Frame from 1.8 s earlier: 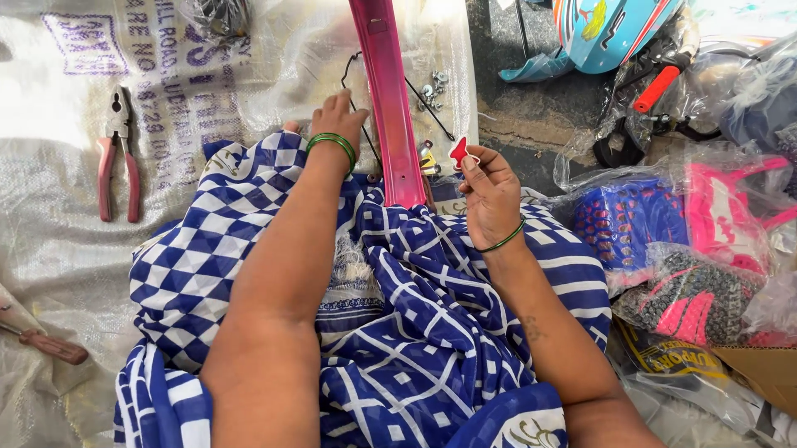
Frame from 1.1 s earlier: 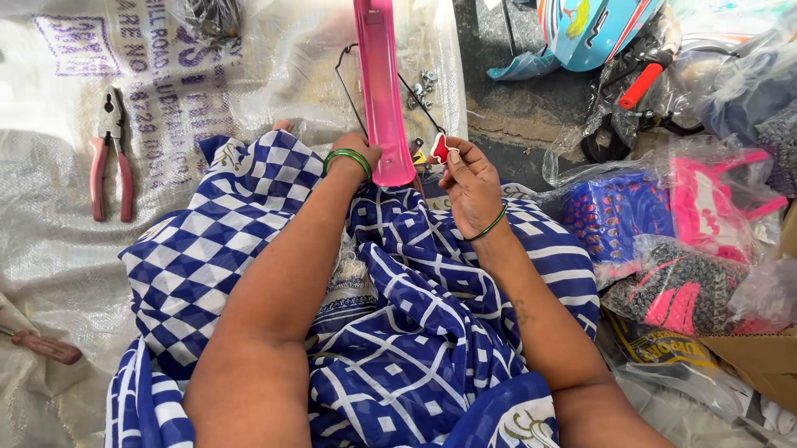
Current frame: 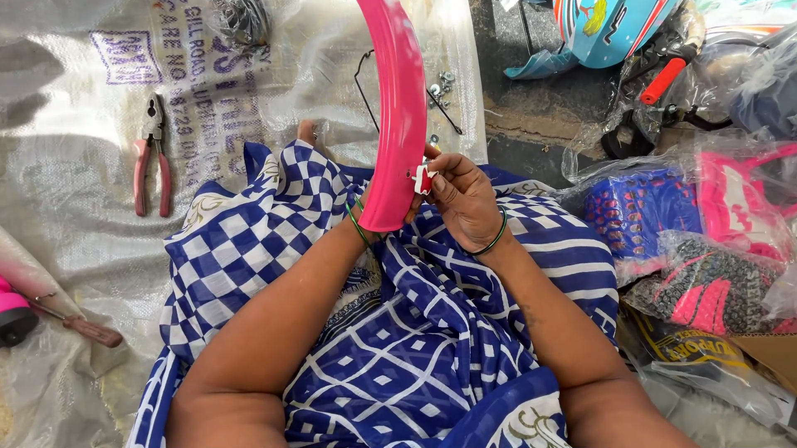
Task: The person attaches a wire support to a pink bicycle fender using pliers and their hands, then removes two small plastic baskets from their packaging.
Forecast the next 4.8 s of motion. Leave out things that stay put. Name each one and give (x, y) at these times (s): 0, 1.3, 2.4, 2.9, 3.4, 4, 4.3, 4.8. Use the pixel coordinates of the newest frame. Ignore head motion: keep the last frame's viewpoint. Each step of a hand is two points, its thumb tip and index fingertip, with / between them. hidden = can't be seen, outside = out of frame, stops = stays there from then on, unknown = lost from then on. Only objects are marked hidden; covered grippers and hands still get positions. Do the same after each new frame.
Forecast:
pink bicycle fender: (403, 93) (407, 102) (416, 89) (314, 64) (319, 56) (341, 49) (379, 46) (422, 57)
black bent wire support: (371, 52) (371, 52) (371, 52) (371, 52) (380, 56) (405, 42) (369, 154) (375, 176)
left hand: (414, 161)/(434, 154) (413, 167)/(419, 143) (402, 157)/(406, 166) (324, 103)/(326, 106) (325, 109)/(323, 115) (331, 115)/(328, 111) (360, 120)/(357, 111) (391, 128)/(388, 120)
right hand: (439, 177)/(432, 167) (426, 173)/(427, 166) (423, 173)/(429, 191) (460, 94)/(443, 95) (418, 103)/(427, 90) (505, 101)/(502, 95) (489, 161)/(481, 151) (450, 152)/(456, 152)

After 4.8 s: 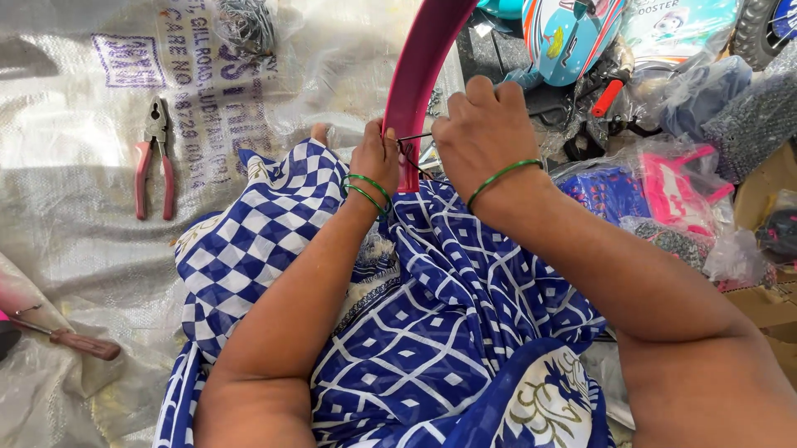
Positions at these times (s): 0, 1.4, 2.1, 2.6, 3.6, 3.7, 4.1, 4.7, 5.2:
pink bicycle fender: (417, 68) (452, 52) (418, 100) (438, 112) (466, 133) (468, 135) (467, 138) (456, 156) (444, 156)
black bent wire support: (403, 147) (421, 172) (413, 188) (427, 182) (443, 194) (444, 197) (440, 203) (431, 222) (422, 221)
left hand: (391, 129)/(387, 124) (408, 156)/(405, 145) (404, 158)/(399, 152) (419, 171)/(411, 160) (429, 194)/(432, 170) (432, 197)/(436, 173) (440, 194)/(438, 182) (426, 211)/(422, 194) (420, 207)/(411, 185)
right hand: (455, 138)/(459, 139) (402, 126)/(404, 112) (437, 225)/(439, 191) (421, 253)/(429, 228) (477, 223)/(475, 225) (479, 222)/(475, 224) (464, 236)/(462, 235) (462, 260)/(450, 252) (445, 196)/(445, 184)

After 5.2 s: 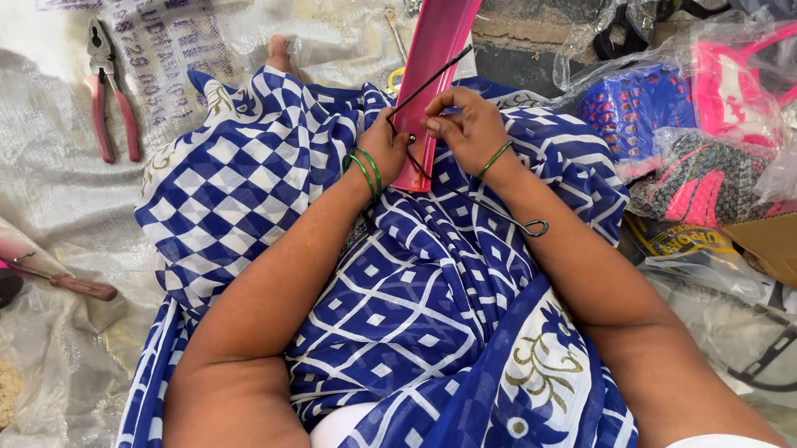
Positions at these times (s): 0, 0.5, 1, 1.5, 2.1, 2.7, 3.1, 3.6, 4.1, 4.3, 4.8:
pink bicycle fender: (433, 68) (428, 60) (427, 57) (428, 58) (428, 59) (429, 59) (433, 55) (426, 52) (426, 49) (425, 47) (429, 40)
black bent wire support: (411, 153) (406, 142) (407, 142) (409, 142) (408, 145) (409, 146) (409, 146) (407, 140) (405, 138) (405, 134) (398, 132)
left hand: (407, 136)/(396, 109) (407, 128)/(397, 101) (405, 126)/(400, 104) (407, 129)/(401, 106) (406, 128)/(403, 103) (406, 130)/(402, 105) (406, 129)/(403, 107) (400, 125)/(398, 98) (401, 116)/(400, 89) (401, 107)/(400, 87) (393, 100)/(402, 90)
right hand: (431, 124)/(430, 109) (407, 133)/(400, 99) (410, 131)/(398, 102) (413, 142)/(401, 86) (410, 140)/(389, 89) (410, 134)/(392, 108) (407, 137)/(391, 103) (408, 136)/(398, 104) (409, 130)/(407, 115) (409, 123)/(409, 114) (407, 128)/(410, 121)

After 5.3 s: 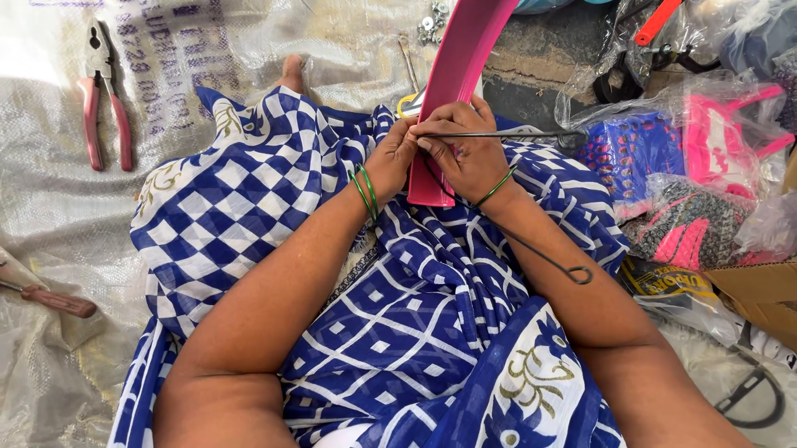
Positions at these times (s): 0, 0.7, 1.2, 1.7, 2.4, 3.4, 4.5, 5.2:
pink bicycle fender: (457, 72) (475, 93) (483, 95) (451, 99) (433, 100) (447, 110) (498, 109) (491, 104)
black bent wire support: (425, 159) (436, 181) (436, 180) (432, 185) (453, 171) (432, 197) (445, 190) (441, 191)
left hand: (415, 132)/(429, 122) (420, 128)/(444, 144) (438, 134)/(448, 139) (431, 157)/(436, 140) (437, 177)/(442, 143) (421, 165)/(431, 145) (420, 137)/(439, 165) (437, 174)/(445, 141)
right hand: (420, 143)/(413, 134) (454, 156)/(423, 138) (433, 152)/(418, 125) (497, 194)/(457, 168) (480, 200)/(469, 160) (460, 254)/(477, 146) (477, 202)/(454, 147) (458, 202)/(444, 167)

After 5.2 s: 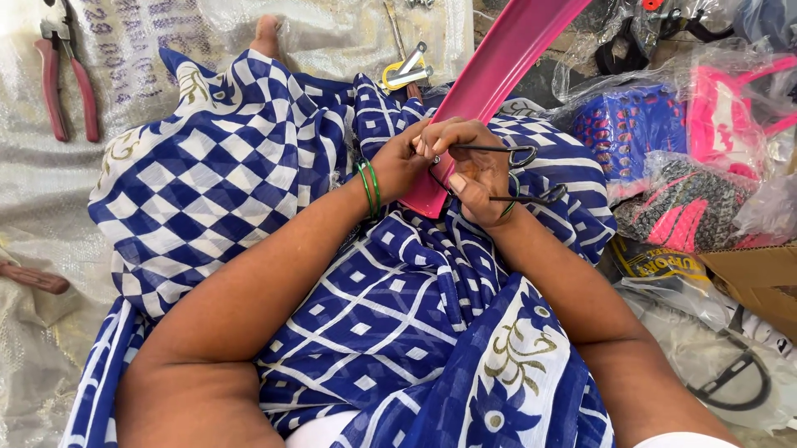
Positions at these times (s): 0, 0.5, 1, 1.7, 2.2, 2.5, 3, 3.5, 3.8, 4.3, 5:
pink bicycle fender: (488, 81) (455, 83) (463, 81) (461, 76) (467, 74) (483, 50) outside outside outside outside (418, 101)
black bent wire support: (435, 172) (418, 160) (418, 154) (418, 152) (415, 150) (421, 142) (186, 82) outside outside (32, 189) (390, 191)
pink-handled pliers: (58, 42) (58, 42) (58, 42) (58, 42) (58, 42) (58, 42) (58, 42) (123, 36) (92, 33) outside (555, 288)
left hand: (432, 154)/(440, 119) (420, 148)/(429, 114) (420, 149)/(433, 116) (416, 146)/(430, 113) (414, 144)/(427, 114) (414, 134)/(423, 102) (149, 42)/outside outside outside (3, 184)/outside (376, 174)/(380, 139)
right hand: (451, 182)/(438, 145) (461, 198)/(453, 105) (429, 162)/(423, 148) (427, 158)/(430, 145) (427, 157)/(426, 147) (430, 149)/(426, 142) outside (100, 83)/(141, 73) (109, 93)/(130, 72) (272, 2)/outside (587, 352)/(591, 330)

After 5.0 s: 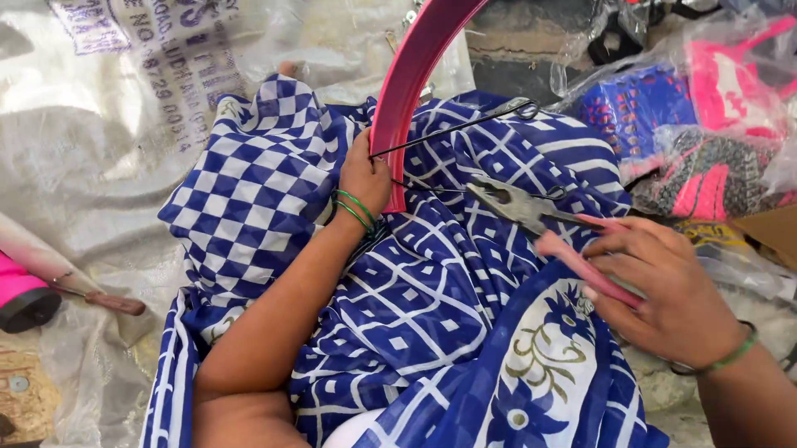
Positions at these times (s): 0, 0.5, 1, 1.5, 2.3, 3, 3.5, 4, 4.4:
pink bicycle fender: (403, 81) (406, 111) (403, 121) (407, 123) (415, 126) (420, 127) (414, 134) (419, 132) (421, 131)
pink-handled pliers: (542, 224) (447, 178) (452, 171) (438, 178) (454, 177) (443, 179) (456, 183) (471, 184) (451, 176)
left hand: (375, 157)/(375, 124) (384, 162)/(387, 133) (378, 169)/(385, 133) (380, 169)/(386, 134) (378, 180)/(389, 141) (379, 184)/(390, 142) (382, 184)/(390, 143) stops
right hand: (598, 296)/(597, 270) (487, 224)/(489, 211) (481, 206)/(487, 200) (468, 223)/(471, 215) (491, 219)/(495, 209) (472, 221)/(477, 224) (500, 229)/(499, 218) (530, 243)/(527, 231) (500, 221)/(502, 209)

